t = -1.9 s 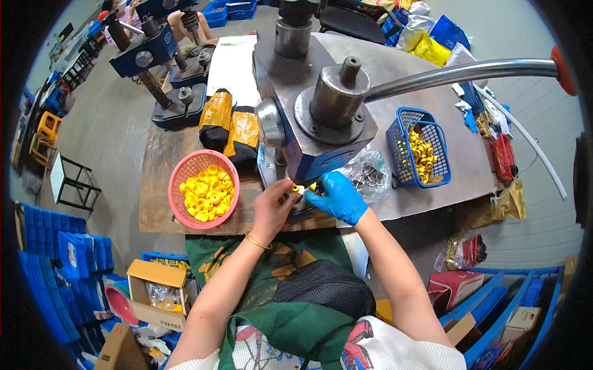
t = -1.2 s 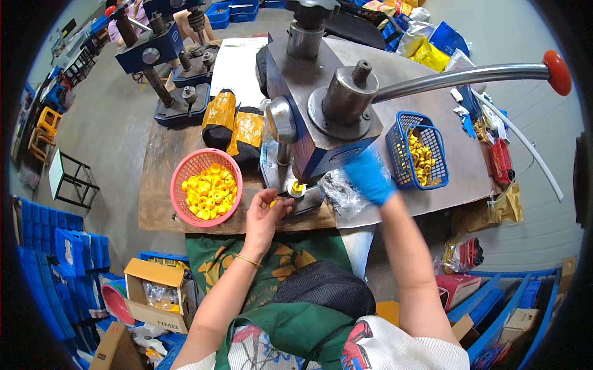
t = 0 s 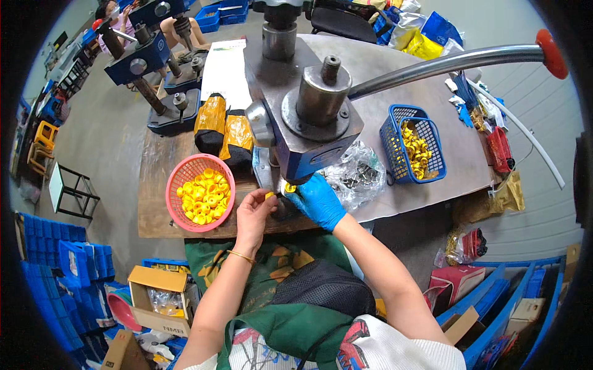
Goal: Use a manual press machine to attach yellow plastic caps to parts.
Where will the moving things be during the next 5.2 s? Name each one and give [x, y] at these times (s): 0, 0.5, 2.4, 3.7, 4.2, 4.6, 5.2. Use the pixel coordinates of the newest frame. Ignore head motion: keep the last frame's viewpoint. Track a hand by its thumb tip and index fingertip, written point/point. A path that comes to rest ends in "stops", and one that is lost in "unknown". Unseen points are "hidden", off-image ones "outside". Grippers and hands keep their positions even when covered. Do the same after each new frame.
yellow plastic cap: [270, 196] [292, 190] hidden hidden [303, 187] [297, 187] [293, 187]
left hand: [272, 197]/[271, 191] [294, 194]/[285, 193] [283, 204]/[284, 185] [285, 195]/[277, 184] [283, 197]/[275, 185] [277, 201]/[272, 186] [283, 203]/[280, 182]
right hand: [290, 194]/[294, 182] [422, 137]/[427, 133] [455, 78]/[435, 42] [301, 189]/[304, 175] [302, 193]/[304, 180] [291, 192]/[294, 182] [290, 197]/[286, 180]

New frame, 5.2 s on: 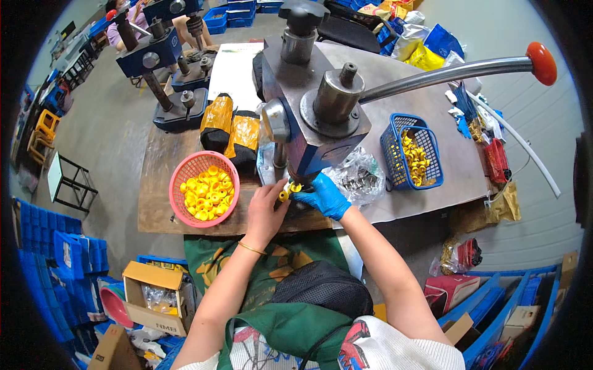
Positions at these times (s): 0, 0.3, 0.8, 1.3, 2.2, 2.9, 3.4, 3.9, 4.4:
steel press lever with red knob: [454, 73] [454, 73] [400, 184] [451, 73] [451, 73] [451, 73] [451, 73] [451, 73] [385, 184]
yellow plastic cap: hidden hidden hidden hidden hidden hidden [238, 175] [243, 179] [249, 183]
yellow plastic cap: hidden hidden hidden hidden hidden hidden hidden [258, 194] [277, 192]
small metal part: hidden hidden hidden hidden hidden [319, 188] [307, 189] [294, 190] [294, 190]
left hand: [285, 203]/[284, 182] [284, 205]/[284, 184] [287, 206]/[289, 186] [284, 198]/[278, 189] [285, 205]/[287, 195] [215, 193]/[215, 178] [226, 185]/[227, 172] [255, 191]/[260, 179] [272, 193]/[277, 182]
right hand: [293, 197]/[289, 180] [326, 173]/[323, 153] [425, 246]/[428, 185] [371, 162]/[365, 152] [336, 172]/[336, 169] [320, 180]/[320, 178] [295, 194]/[296, 183] [482, 92]/[464, 61] [395, 241]/[400, 183]

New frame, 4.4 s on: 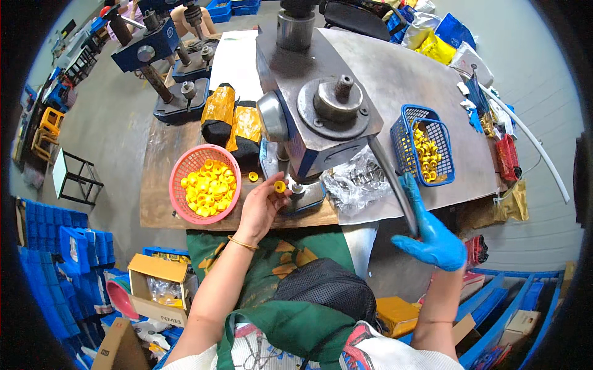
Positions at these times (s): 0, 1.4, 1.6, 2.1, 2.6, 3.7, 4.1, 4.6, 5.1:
steel press lever with red knob: [394, 183] [478, 70] [478, 70] [445, 166] [469, 83] [469, 67] [469, 67] [469, 67] [469, 98]
yellow plastic cap: [253, 177] [253, 177] [253, 177] [253, 177] [253, 177] [251, 176] [252, 177] [260, 181] [278, 182]
yellow plastic cap: hidden [280, 186] [285, 189] [291, 190] [284, 188] [297, 185] stops
small metal part: hidden hidden hidden hidden hidden hidden [321, 176] [296, 180] [296, 185]
left hand: [274, 188]/[280, 176] [286, 195]/[278, 181] [287, 197]/[284, 181] [291, 198]/[290, 182] [287, 195]/[282, 183] [255, 193]/[254, 178] [257, 189]/[255, 175] [262, 191]/[259, 179] [280, 189]/[275, 181]
right hand: [402, 245]/[410, 183] [298, 190]/[302, 182] [304, 189]/[305, 178] [500, 224]/[508, 142] [518, 150]/[505, 104] [350, 169]/[357, 169] [326, 172]/[324, 167] [300, 187]/[301, 178] unknown

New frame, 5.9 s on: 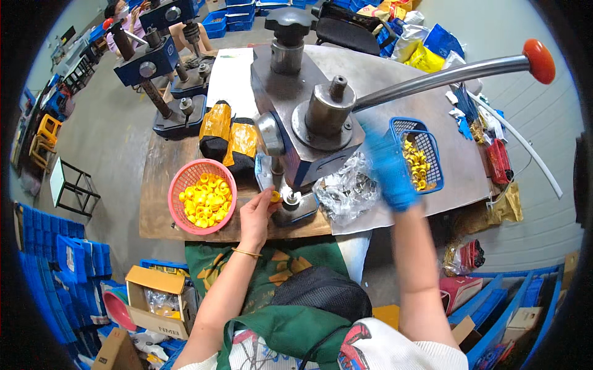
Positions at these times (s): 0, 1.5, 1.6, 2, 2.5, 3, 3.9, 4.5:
steel press lever with red knob: [449, 76] [454, 74] [446, 118] [384, 187] [449, 76] stops
yellow plastic cap: [293, 196] [293, 196] [293, 196] [293, 196] [295, 196] [399, 147] hidden hidden
yellow plastic cap: hidden hidden hidden hidden hidden hidden [248, 191] [292, 197]
small metal part: hidden hidden hidden hidden hidden hidden [356, 174] [311, 193]
left hand: [271, 195]/[273, 189] [284, 206]/[289, 188] [284, 205]/[290, 188] [278, 211]/[281, 195] [214, 193]/[211, 188] [210, 188]/[206, 184] [243, 184]/[249, 179] [297, 200]/[288, 195]
right hand: [366, 146]/[358, 136] [479, 127]/[455, 92] [557, 158]/[529, 106] [393, 246]/[398, 184] [303, 205]/[304, 195] [389, 150]/[397, 142] [354, 177]/[357, 176] [319, 190]/[318, 185]

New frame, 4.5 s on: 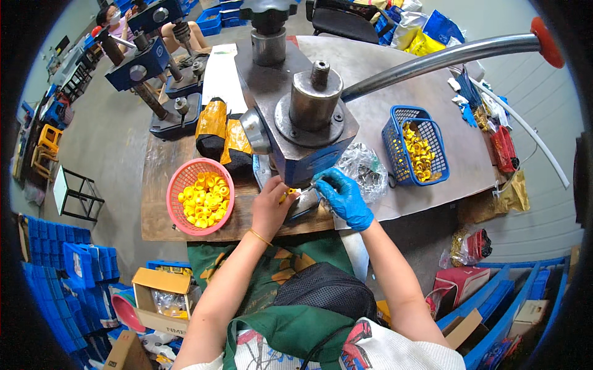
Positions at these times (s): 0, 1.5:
small metal part: [310, 188] [297, 191]
left hand: [297, 196]/[287, 191] [289, 205]/[289, 185]
right hand: [319, 185]/[318, 179] [505, 96]/[468, 41]

